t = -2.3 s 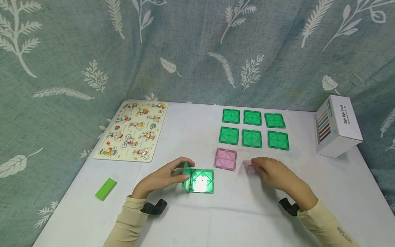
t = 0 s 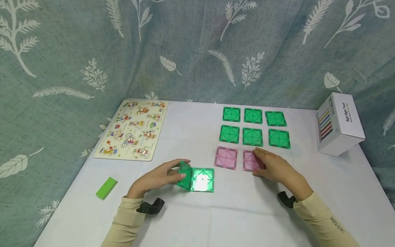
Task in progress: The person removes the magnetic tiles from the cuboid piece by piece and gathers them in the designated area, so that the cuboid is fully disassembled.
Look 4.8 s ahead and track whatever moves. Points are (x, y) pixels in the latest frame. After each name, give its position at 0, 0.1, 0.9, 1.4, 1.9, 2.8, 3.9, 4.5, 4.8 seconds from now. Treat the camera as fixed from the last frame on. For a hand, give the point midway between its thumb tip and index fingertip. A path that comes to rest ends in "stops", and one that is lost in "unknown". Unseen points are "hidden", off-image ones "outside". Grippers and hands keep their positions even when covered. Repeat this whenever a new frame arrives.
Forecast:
green square magnetic tile: (185, 176) (184, 176) (182, 177) (183, 179) (184, 180) (185, 183) (198, 184) (209, 185) (216, 185)
green square magnetic tile: (202, 179) (202, 179) (204, 181) (206, 182) (207, 183) (209, 184) (222, 185) (234, 185) (250, 174)
left hand: (180, 168) (180, 168) (177, 167) (178, 172) (178, 172) (182, 180) (196, 177) (207, 177) (213, 178)
right hand: (245, 161) (245, 162) (205, 181) (202, 184) (203, 184) (203, 181) (217, 179) (228, 179) (248, 168)

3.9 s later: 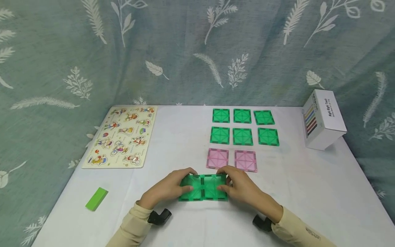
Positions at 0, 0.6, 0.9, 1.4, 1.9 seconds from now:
green square magnetic tile: (191, 187) (202, 187) (209, 187) (213, 188) (215, 188)
green square magnetic tile: (215, 187) (227, 186) (242, 174) (273, 163) (275, 160)
left hand: (189, 181) (199, 180) (205, 181) (210, 186) (209, 186)
right hand: (209, 181) (221, 180) (239, 168) (271, 153) (273, 150)

